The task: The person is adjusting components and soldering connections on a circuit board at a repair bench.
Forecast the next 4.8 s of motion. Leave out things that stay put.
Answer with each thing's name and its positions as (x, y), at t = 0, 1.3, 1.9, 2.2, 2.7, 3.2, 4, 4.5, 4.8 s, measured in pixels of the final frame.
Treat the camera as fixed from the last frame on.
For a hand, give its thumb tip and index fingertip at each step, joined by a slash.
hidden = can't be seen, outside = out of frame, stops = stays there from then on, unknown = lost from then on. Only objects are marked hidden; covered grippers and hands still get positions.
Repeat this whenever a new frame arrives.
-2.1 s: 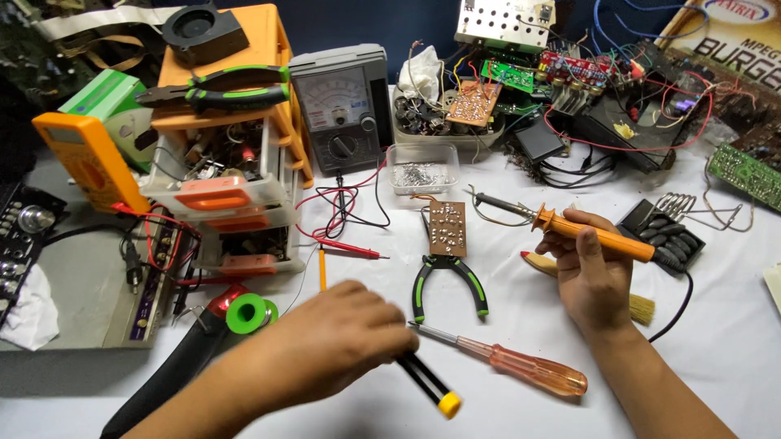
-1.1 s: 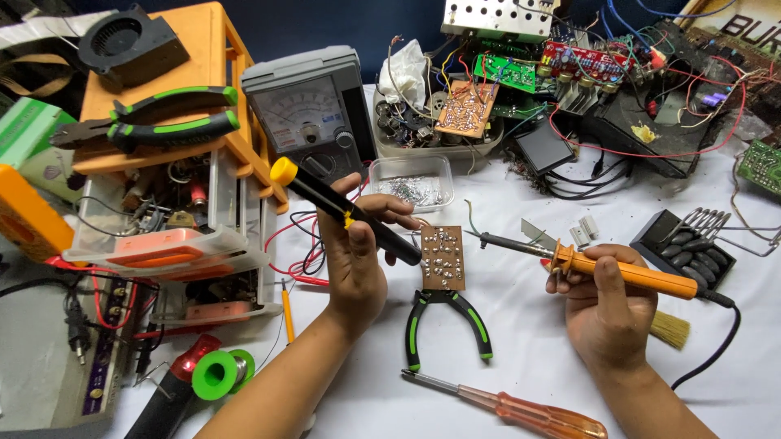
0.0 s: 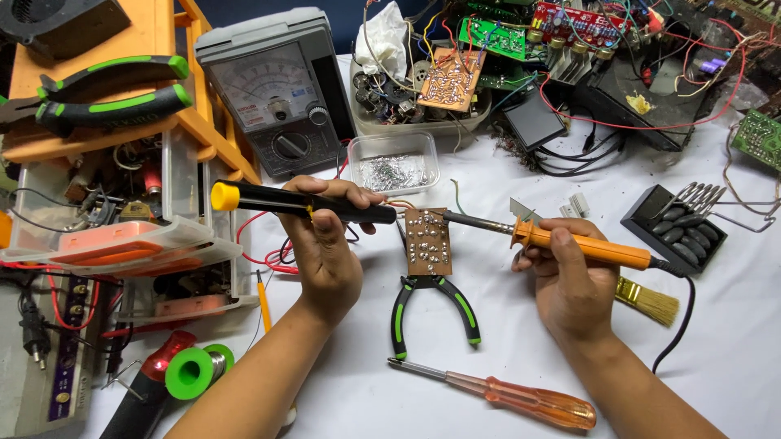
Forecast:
orange soldering iron: (549, 238) (524, 245) (522, 245) (522, 246) (521, 249) stops
black and yellow desoldering pump: (312, 206) (308, 207) (313, 209) (336, 211) stops
left hand: (313, 217)/(325, 185) (312, 219)/(323, 186) (319, 217)/(333, 189) (346, 221)/(355, 194) (350, 216)/(356, 196) stops
right hand: (560, 230)/(543, 226) (536, 236)/(524, 235) (534, 237)/(523, 236) (531, 240)/(521, 238) (527, 246)/(520, 242) stops

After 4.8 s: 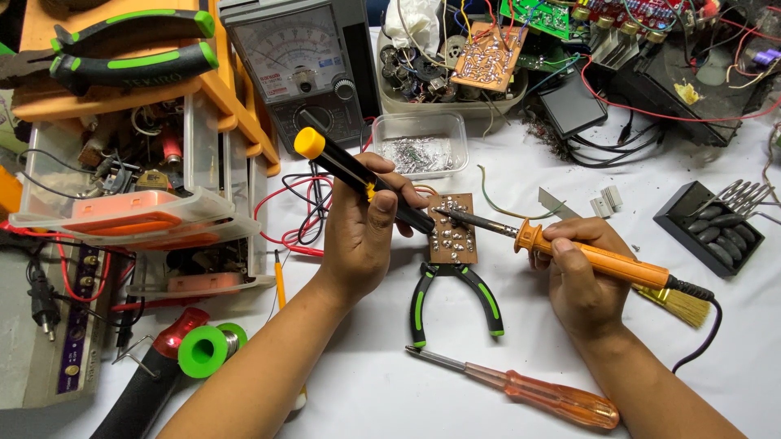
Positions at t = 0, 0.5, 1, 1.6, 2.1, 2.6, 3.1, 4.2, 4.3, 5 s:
black and yellow desoldering pump: (372, 188) (373, 188) (373, 188) (371, 188) (373, 188) (369, 184) (370, 186) (354, 181) (353, 180) (288, 180)
left hand: (387, 196)/(392, 172) (385, 195)/(391, 171) (387, 196)/(392, 172) (386, 196)/(392, 173) (386, 196)/(392, 171) (381, 192)/(387, 169) (382, 193)/(389, 169) (370, 194)/(373, 170) (367, 194)/(371, 170) (146, 192)/(303, 216)

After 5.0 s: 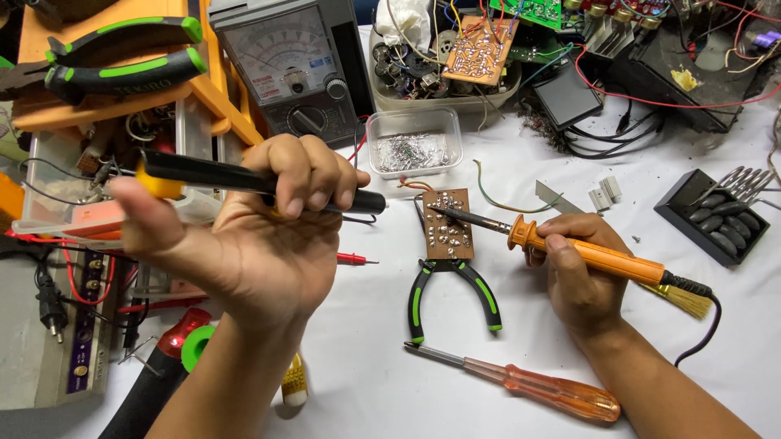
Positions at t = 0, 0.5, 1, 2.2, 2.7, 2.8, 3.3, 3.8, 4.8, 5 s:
black and yellow desoldering pump: (264, 183) (326, 91) (334, 96) (371, 137) (370, 138) (372, 138) (377, 141) (378, 147) (296, 121) (304, 124)
left hand: (118, 200)/(283, 218) (319, 88)/(343, 105) (361, 112)/(359, 85) (387, 153)/(394, 130) (387, 153)/(394, 133) (389, 156)/(395, 134) (396, 159)/(401, 141) (392, 160)/(401, 144) (248, 117)/(308, 136) (286, 120)/(312, 136)
right hand: (556, 239)/(548, 234) (557, 240)/(548, 234) (556, 241)/(548, 236) (560, 241)/(551, 234) (558, 241)/(550, 236) (559, 240)/(550, 235) (558, 241)/(548, 234) (558, 242)/(549, 235) (571, 245)/(560, 239) (572, 245)/(562, 239)

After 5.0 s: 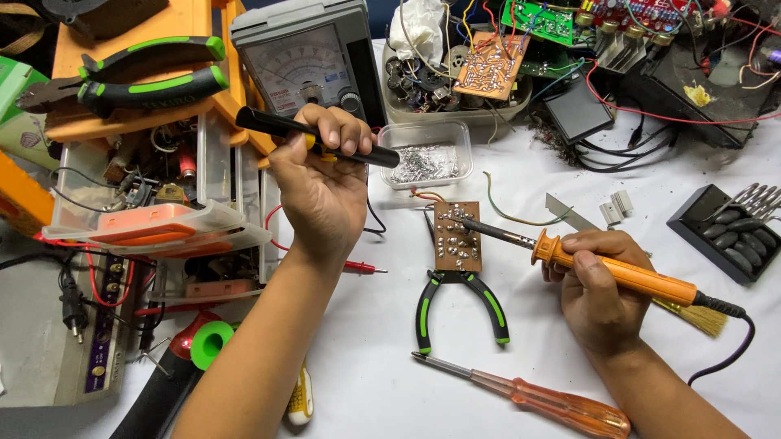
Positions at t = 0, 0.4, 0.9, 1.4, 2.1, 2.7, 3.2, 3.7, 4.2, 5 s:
orange soldering iron: (571, 256) (570, 256) (617, 232) (535, 164) (472, 155) (467, 152) (456, 115) (515, 148) (624, 244) (558, 261)
black and yellow desoldering pump: (320, 138) (313, 136) (313, 124) (280, 139) (256, 143) (249, 143) (158, 135) (210, 131) (343, 162) (344, 167)
left hand: (303, 134)/(328, 149) (292, 131)/(322, 142) (287, 114)/(296, 99) (218, 124)/(246, 105) (191, 130)/(222, 111) (187, 130)/(215, 112) (86, 128)/(115, 108) (197, 128)/(186, 83) (352, 168)/(345, 120) (352, 176)/(351, 128)
right hand: (582, 260)/(572, 253) (581, 260)/(571, 251) (655, 256)/(633, 228) (471, 208)/(513, 207) (421, 194)/(443, 199) (423, 184)/(444, 196) (424, 151)/(430, 146) (492, 174)/(493, 158) (644, 246)/(630, 231) (572, 254)/(553, 251)

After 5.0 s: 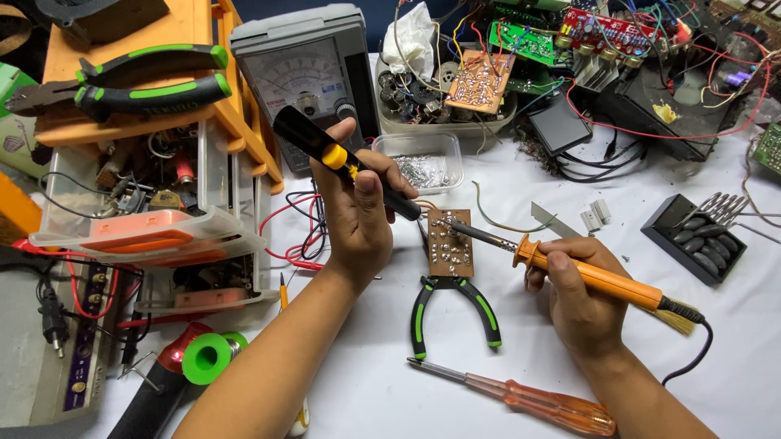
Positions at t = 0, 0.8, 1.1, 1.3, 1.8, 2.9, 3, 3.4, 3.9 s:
black and yellow desoldering pump: (351, 168) (352, 169) (351, 169) (350, 169) (351, 171) (366, 168) stops
left hand: (360, 177)/(358, 131) (361, 176)/(362, 132) (359, 176)/(360, 133) (359, 177)/(358, 129) (359, 179)/(356, 130) (382, 180)/(370, 132) stops

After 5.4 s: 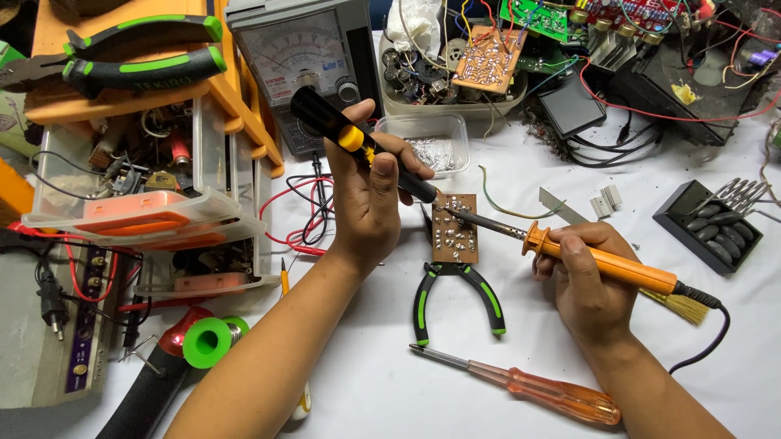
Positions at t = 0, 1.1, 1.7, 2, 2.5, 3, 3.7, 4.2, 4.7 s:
orange soldering iron: (559, 249) (560, 248) (559, 248) (559, 249) (559, 249) (559, 248) (580, 246) stops
black and yellow desoldering pump: (366, 149) (371, 150) (387, 163) (388, 163) (393, 167) (395, 167) (310, 108) (319, 92) (334, 84)
left hand: (383, 158)/(370, 111) (385, 161)/(376, 115) (407, 176)/(400, 151) (407, 177)/(400, 150) (415, 182)/(407, 155) (415, 179)/(410, 160) (215, 114)/(321, 113) (294, 78)/(323, 90) (356, 75)/(347, 60)
right hand: (570, 238)/(556, 241) (569, 237)/(555, 240) (570, 239)/(556, 240) (570, 240)/(556, 240) (570, 238)/(556, 241) (570, 238)/(556, 239) (592, 233)/(575, 235) stops

